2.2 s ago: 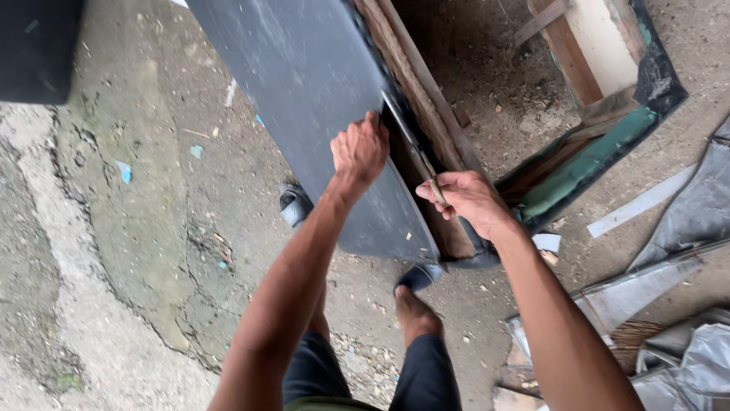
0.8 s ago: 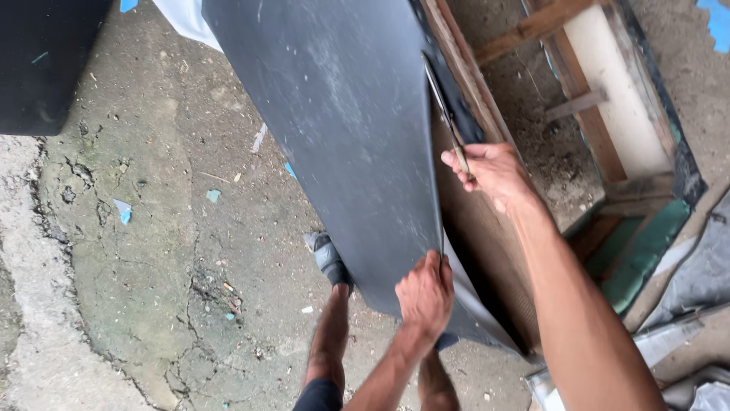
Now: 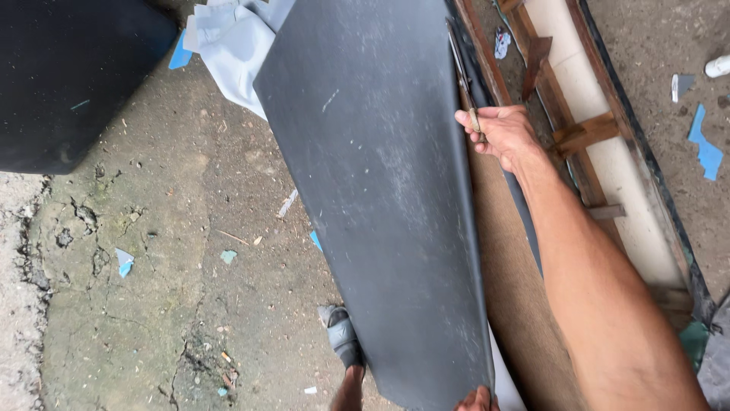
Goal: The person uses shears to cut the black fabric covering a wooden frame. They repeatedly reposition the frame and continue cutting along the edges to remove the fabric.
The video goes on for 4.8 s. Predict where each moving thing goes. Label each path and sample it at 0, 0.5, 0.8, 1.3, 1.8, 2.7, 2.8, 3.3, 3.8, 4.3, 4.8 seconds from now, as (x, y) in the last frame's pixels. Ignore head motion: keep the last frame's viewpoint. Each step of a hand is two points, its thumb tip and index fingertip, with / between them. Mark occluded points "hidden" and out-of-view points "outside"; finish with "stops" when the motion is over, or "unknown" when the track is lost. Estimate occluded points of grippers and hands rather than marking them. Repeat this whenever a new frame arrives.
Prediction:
large metal shears: (465, 86) (445, 32) (441, 20) (560, 374) outside outside outside outside outside outside outside
wooden sofa frame: (559, 143) (559, 143) (559, 143) (559, 143) (559, 143) (559, 143) (559, 143) (559, 143) (559, 143) (559, 143) outside
black fabric cover: (376, 177) (371, 166) (374, 170) (397, 171) (423, 200) stops
long black and white fabric strip: hidden hidden hidden (503, 203) (503, 203) (503, 203) (503, 203) (503, 203) (510, 231) (502, 228) (501, 227)
left hand: (489, 393)/(480, 390) (473, 373)/(467, 363) (469, 371)/(464, 357) (502, 309)/(529, 286) (519, 309)/(550, 301) outside outside outside outside outside outside
right hand: (458, 117)/(462, 123) (439, 61)/(447, 65) (430, 44)/(440, 51) (537, 398)/(546, 393) outside outside outside outside outside outside outside

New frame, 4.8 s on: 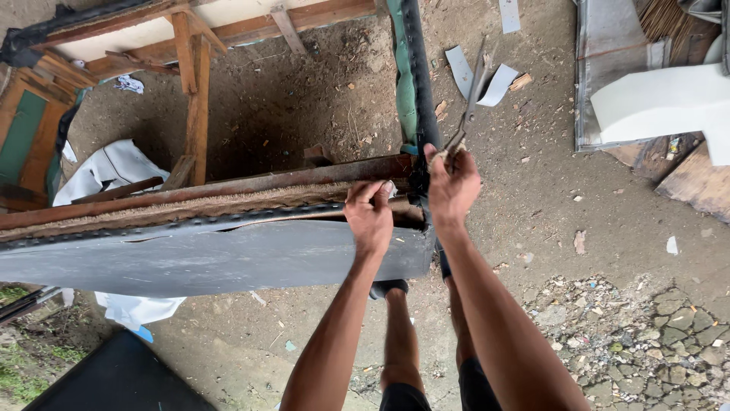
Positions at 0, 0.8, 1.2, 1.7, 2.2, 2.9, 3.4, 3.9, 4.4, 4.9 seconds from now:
large metal shears: (463, 123) (461, 113) (463, 118) (457, 118) (456, 118) (459, 113) (460, 115) (462, 113) (462, 107) (200, 163)
wooden sofa frame: (198, 120) (196, 106) (191, 105) (177, 115) (174, 113) (175, 115) (175, 117) (173, 107) (182, 132) (124, 150)
long black and white fabric strip: (200, 223) (203, 224) (204, 229) (189, 233) (204, 241) (250, 217) (268, 228) (201, 230) (173, 236) (267, 214)
left hand: (388, 184)/(389, 184) (370, 182)/(372, 179) (350, 170)/(362, 171) (301, 219)/(283, 212) (258, 233)/(261, 243) (191, 186)/(176, 178) (276, 203)/(277, 204) (113, 207)/(151, 195) (173, 240)/(152, 234) (226, 215)/(233, 215)
right hand: (433, 151)/(439, 157) (425, 141)/(447, 153) (427, 142)/(446, 156) (429, 146)/(447, 153) (426, 145)/(445, 152) (433, 148)/(448, 152) (434, 149)/(449, 152) (435, 149)/(449, 152) (437, 143)/(457, 149) (228, 201)/(240, 191)

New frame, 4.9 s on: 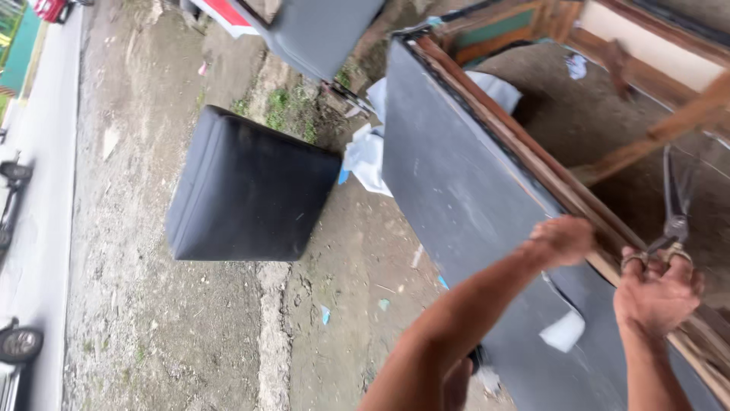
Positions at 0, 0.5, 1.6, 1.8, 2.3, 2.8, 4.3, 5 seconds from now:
large metal shears: (675, 223) hidden (692, 221) (689, 221) (583, 133) (591, 142) (583, 134) (584, 135)
wooden sofa frame: (639, 148) (606, 128) (630, 129) (629, 130) (615, 93) (603, 94) (607, 96) (576, 116)
black fabric cover: (502, 228) (502, 228) (502, 228) (502, 228) (502, 228) (502, 228) (479, 192) (449, 210)
long black and white fabric strip: (547, 257) (574, 238) (498, 178) (502, 173) (504, 177) (350, 51) (374, 84) (374, 84)
left hand: (577, 245)/(574, 249) (629, 236)/(628, 244) (513, 166)/(503, 156) (518, 163)/(494, 154) (516, 151)/(509, 157) (392, 18)/(390, 30) (465, 186)/(489, 172) (432, 201)/(434, 199)
right hand: (635, 261)/(658, 271) (625, 226)/(648, 238) (641, 234)/(655, 249) (640, 237)/(652, 253) (547, 144)/(557, 158) (562, 148)/(566, 160) (552, 143)/(561, 154) (552, 148)/(559, 154)

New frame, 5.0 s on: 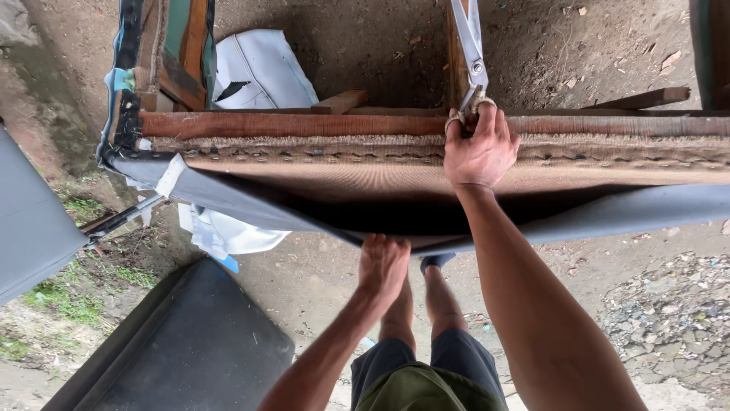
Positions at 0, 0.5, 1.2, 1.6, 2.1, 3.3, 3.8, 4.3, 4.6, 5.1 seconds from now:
large metal shears: (477, 71) (472, 80) (470, 78) (470, 76) (472, 76) (479, 77) (475, 76) (472, 77) (271, 75) (250, 62)
wooden sofa frame: (456, 63) (487, 38) (507, 8) (509, 9) (510, 6) outside outside (436, 7) (386, 32) (323, 25)
black fabric cover: (416, 244) (405, 246) (388, 219) (393, 221) (394, 215) (435, 208) (440, 208) (438, 205) (448, 211) (418, 217)
left hand: (393, 254)/(392, 252) (392, 255)/(395, 248) (442, 242)/(445, 224) (466, 259)/(461, 243) (480, 252)/(478, 223) (238, 190)/(236, 180) (227, 187)/(228, 175) (243, 176)/(241, 178) (244, 175)/(246, 174) (245, 178)/(236, 184)
right hand: (457, 113)/(475, 114) (453, 116)/(476, 114) (455, 122)/(480, 110) (456, 122)/(481, 111) (457, 122)/(480, 110) (462, 109)/(475, 120) (458, 117)/(475, 114) (452, 112)/(473, 113) (267, 119)/(295, 115) (246, 106)/(265, 106)

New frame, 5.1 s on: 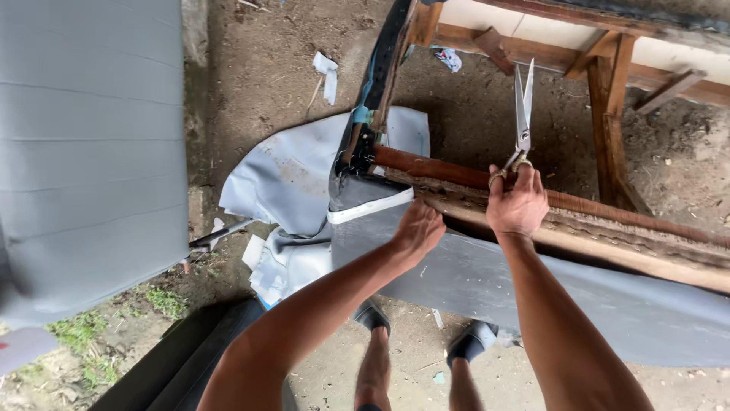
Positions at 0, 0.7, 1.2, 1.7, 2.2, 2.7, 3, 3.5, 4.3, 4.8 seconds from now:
large metal shears: (524, 137) (521, 141) (520, 137) (514, 138) (501, 138) (510, 143) (518, 134) (515, 139) stops
wooden sofa frame: (605, 126) (622, 124) (612, 118) (665, 101) (668, 102) (652, 100) (648, 96) (625, 110) (628, 110) (637, 114)
black fabric cover: (570, 303) (575, 295) (581, 299) (583, 280) stops
long black and white fabric strip: (354, 212) (354, 212) (354, 212) (385, 194) (366, 204) (368, 187) (318, 208) (289, 187) (332, 188) (339, 180)
left hand: (425, 229)/(418, 232) (399, 226)/(398, 222) (387, 252)/(386, 248) (401, 195)/(392, 171) (392, 204)/(386, 192) (425, 163)/(409, 186) (340, 186)/(336, 210) (276, 125)/(274, 157) (333, 175)/(333, 173) (366, 168)/(365, 167)

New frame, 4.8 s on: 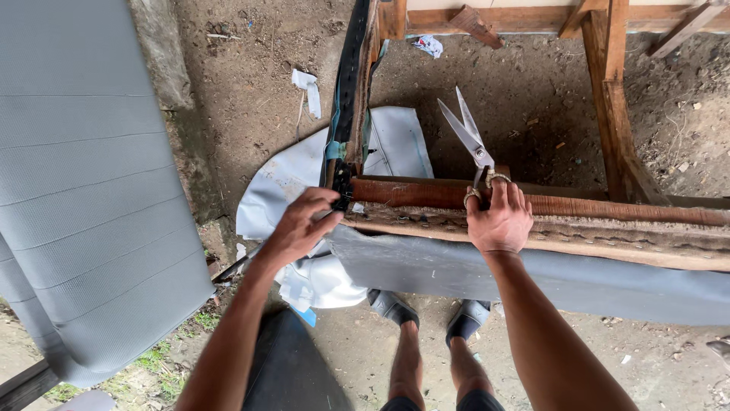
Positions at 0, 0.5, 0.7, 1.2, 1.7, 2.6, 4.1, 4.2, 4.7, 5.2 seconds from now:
wooden sofa frame: (610, 114) (596, 113) (582, 128) (584, 130) (611, 124) (612, 146) (626, 122) (626, 120) (648, 141) (613, 126)
black fabric cover: (576, 285) (576, 285) (576, 285) (592, 295) (584, 298) (587, 292) (572, 289) (573, 288) (557, 294) (582, 292)
long black and white fabric strip: (325, 215) (241, 298) (227, 346) (305, 277) (305, 277) hidden hidden hidden hidden hidden
left hand: (336, 218)/(337, 213) (156, 304)/(171, 297) (137, 364)/(147, 375) (359, 253)/(363, 237) (351, 286)/(357, 275) (330, 251)/(329, 261) (292, 219)/(299, 224) (298, 221)/(303, 227) (303, 219)/(303, 221) (315, 233)/(318, 241)

